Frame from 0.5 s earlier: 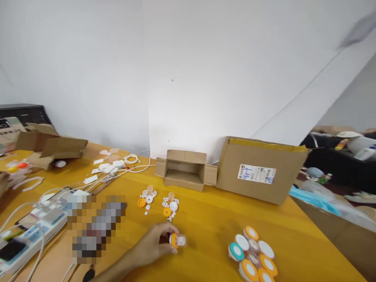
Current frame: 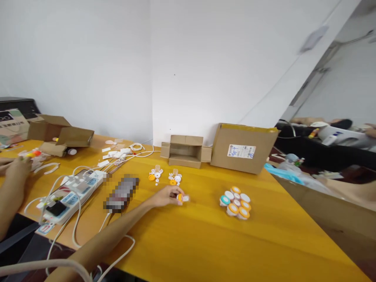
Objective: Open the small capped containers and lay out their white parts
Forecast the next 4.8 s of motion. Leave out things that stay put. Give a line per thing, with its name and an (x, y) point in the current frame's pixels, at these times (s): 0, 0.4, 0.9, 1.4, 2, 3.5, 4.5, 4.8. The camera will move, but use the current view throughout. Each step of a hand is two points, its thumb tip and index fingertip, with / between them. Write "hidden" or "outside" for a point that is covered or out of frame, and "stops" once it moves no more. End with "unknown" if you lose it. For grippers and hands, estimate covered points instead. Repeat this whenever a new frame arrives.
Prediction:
left hand: (185, 208)/(183, 199) (186, 207)/(184, 198) (191, 204)/(189, 196) (190, 201)/(189, 195) (190, 201)/(189, 195) (189, 202)/(189, 196) stops

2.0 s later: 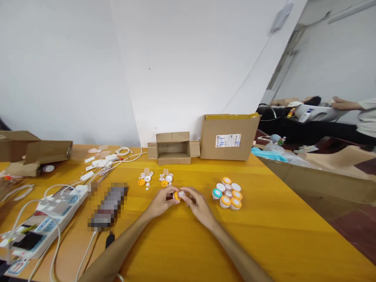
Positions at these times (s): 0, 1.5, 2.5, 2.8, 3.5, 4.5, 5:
left hand: (182, 202)/(181, 196) (181, 203)/(181, 196) (180, 202)/(178, 193) (179, 201)/(176, 193) (179, 200)/(174, 191) (176, 200)/(178, 191) (178, 198)/(178, 197)
right hand: (181, 195)/(178, 192) (180, 194)/(180, 196) (182, 194)/(181, 189) (183, 192)/(182, 186) (182, 192)/(180, 187) (181, 193)/(179, 186) (187, 188)/(184, 182)

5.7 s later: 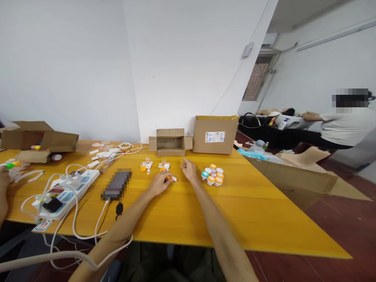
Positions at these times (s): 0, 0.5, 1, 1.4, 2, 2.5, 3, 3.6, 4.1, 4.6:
right hand: (182, 167)/(179, 159) (180, 169)/(179, 160) (179, 174)/(179, 168) (174, 181)/(173, 181) (174, 180)/(174, 180) (176, 178)/(174, 181) (174, 182)/(172, 178) (173, 176)/(171, 180) (172, 178)/(171, 178) (173, 176)/(175, 177)

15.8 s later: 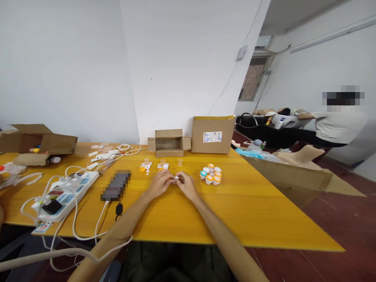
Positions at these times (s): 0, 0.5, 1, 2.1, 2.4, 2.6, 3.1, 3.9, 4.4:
right hand: (174, 179)/(174, 180) (176, 181)/(174, 181) (174, 176)/(173, 180) (172, 179)/(172, 183) (173, 178)/(173, 183) (174, 176)/(174, 181) (175, 175)/(175, 182) (174, 175)/(174, 183) (182, 173)/(179, 177)

